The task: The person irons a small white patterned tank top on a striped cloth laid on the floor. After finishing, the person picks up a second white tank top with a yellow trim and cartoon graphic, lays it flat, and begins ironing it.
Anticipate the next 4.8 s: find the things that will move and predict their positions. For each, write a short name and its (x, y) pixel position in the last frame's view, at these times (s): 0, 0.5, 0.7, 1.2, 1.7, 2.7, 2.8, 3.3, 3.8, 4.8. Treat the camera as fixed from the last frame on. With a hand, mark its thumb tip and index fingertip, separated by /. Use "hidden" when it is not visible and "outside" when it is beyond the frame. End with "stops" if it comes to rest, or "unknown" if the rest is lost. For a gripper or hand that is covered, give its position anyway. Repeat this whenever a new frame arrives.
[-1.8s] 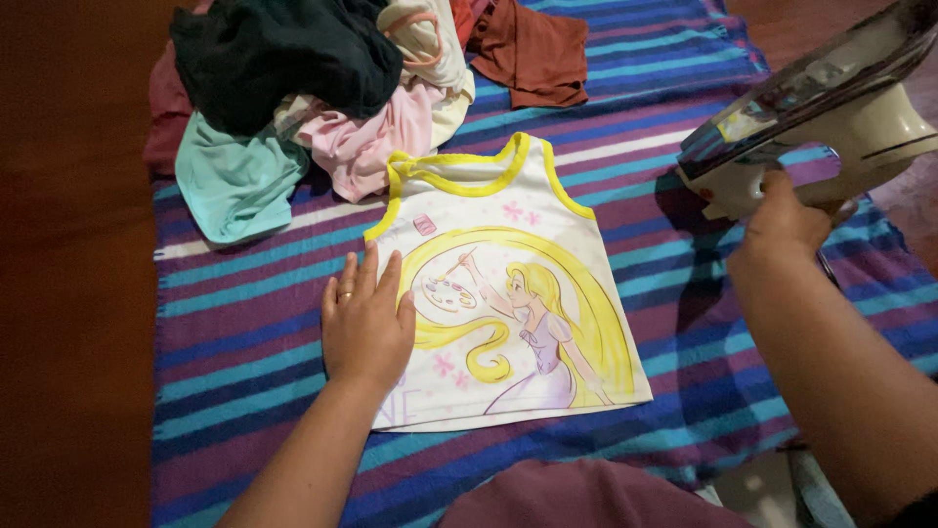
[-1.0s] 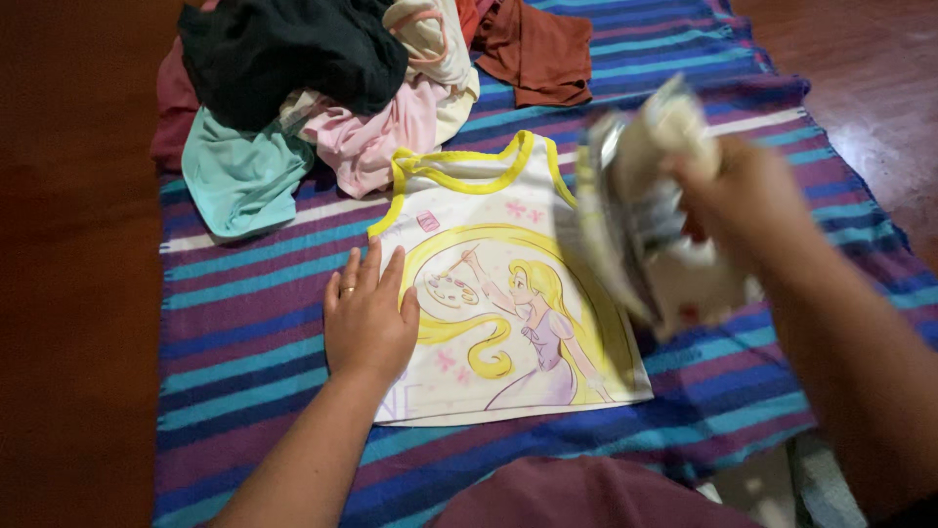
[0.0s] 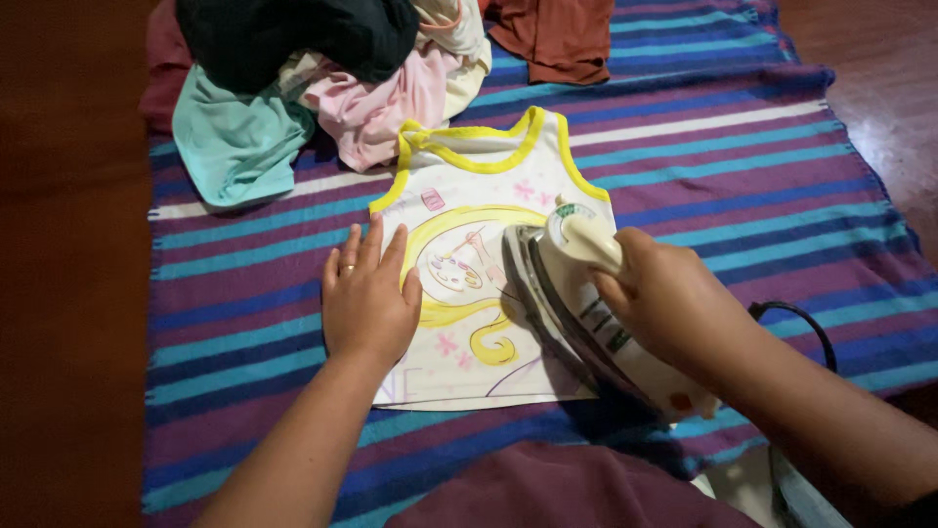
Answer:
white steam iron: (601, 311) (564, 257) (560, 283) (551, 267) (553, 269) (491, 262) (484, 243) (477, 272) (468, 348) (543, 288)
left hand: (415, 273)/(400, 228) (415, 273)/(395, 229) (411, 242)/(392, 208) (414, 148)/(402, 152) (401, 120)/(398, 100) (402, 262)/(376, 234) (407, 285)/(382, 252) (390, 344)/(370, 308) (329, 337)/(324, 310) (423, 325)/(412, 281)
right hand: (597, 274)/(619, 258) (542, 226)/(573, 209) (543, 260)/(573, 243) (538, 244)/(572, 236) (536, 245)/(568, 234) (471, 238)/(501, 220) (457, 217)/(489, 203) (447, 250)/(480, 232) (444, 355)/(459, 313) (529, 267)/(559, 244)

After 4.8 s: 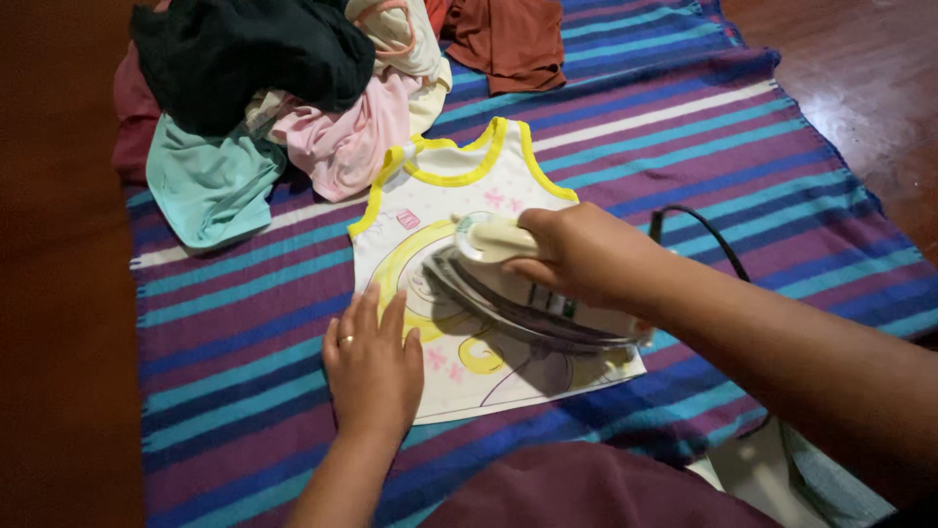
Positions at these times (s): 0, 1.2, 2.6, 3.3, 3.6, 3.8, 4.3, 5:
white steam iron: (528, 286) (475, 269) (461, 320) (564, 272) (568, 284) (549, 319) (512, 250) (584, 245)
left hand: (415, 335)/(400, 293) (404, 341)/(385, 299) (321, 346)/(329, 335) (417, 334)/(414, 297) stops
right hand: (511, 267)/(539, 241) (445, 245)/(470, 225) (428, 325)/(443, 293) (547, 241)/(579, 226) (546, 259)/(568, 238) (539, 312)/(562, 282) (487, 222)/(517, 209) (578, 196)/(584, 144)

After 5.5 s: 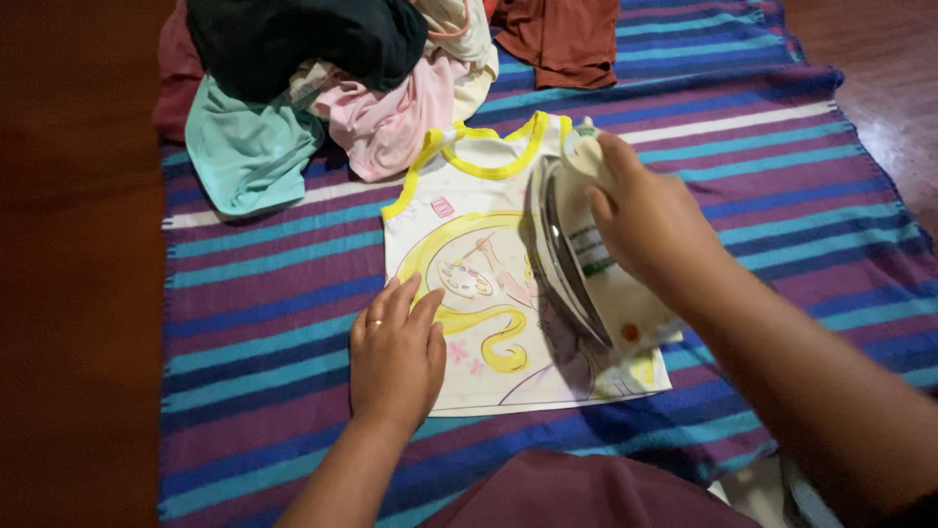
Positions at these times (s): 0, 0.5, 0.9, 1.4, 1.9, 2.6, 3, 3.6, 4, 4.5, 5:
white steam iron: (598, 246) (586, 179) (600, 272) (580, 250) (556, 223) (542, 253) (493, 193) (488, 189) (509, 292) (492, 300) (606, 290)
left hand: (437, 328)/(437, 291) (437, 329)/(437, 292) (432, 327)/(432, 290) (410, 240)/(413, 220) (382, 143)/(387, 104) (400, 206)/(382, 184) (386, 225)/(377, 206) (401, 242)/(378, 216) (405, 287)/(389, 264) (397, 343)/(380, 316) (398, 308)/(375, 272)
right hand: (592, 192)/(607, 133) (584, 118)/(600, 71) (599, 221)/(602, 160) (571, 214)/(558, 151) (548, 186)/(542, 127) (534, 226)/(518, 161) (467, 146)/(461, 90) (465, 144)/(458, 86) (494, 268)/(466, 201) (484, 291)/(443, 224) (599, 251)/(607, 181)

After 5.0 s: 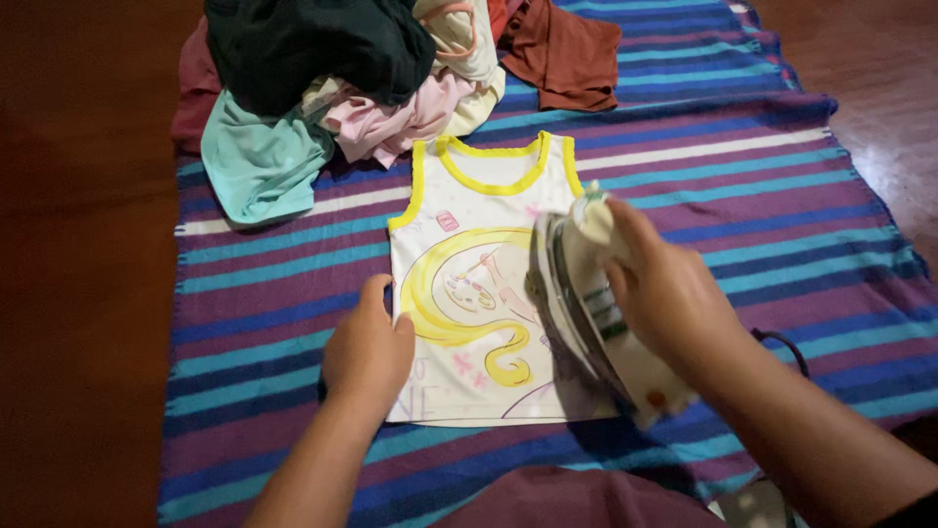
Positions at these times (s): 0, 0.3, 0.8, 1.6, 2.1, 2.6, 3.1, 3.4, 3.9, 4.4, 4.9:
white steam iron: (608, 305) (587, 214) (612, 288) (601, 249) (601, 261) (598, 251) (608, 288) (600, 268) (610, 297) (592, 246) (594, 312)
left hand: (405, 318)/(383, 282) (398, 317)/(389, 284) (401, 319)/(396, 289) (403, 320)/(398, 292) stops
right hand: (602, 267)/(610, 200) (584, 162)/(600, 115) (608, 240)/(617, 181) (594, 200)/(603, 149) (597, 214)/(603, 160) (593, 203)/(600, 154) (601, 241)/(609, 183) (593, 222)/(599, 171) (607, 250)/(614, 191) (589, 198)/(595, 147) (586, 288)/(569, 220)

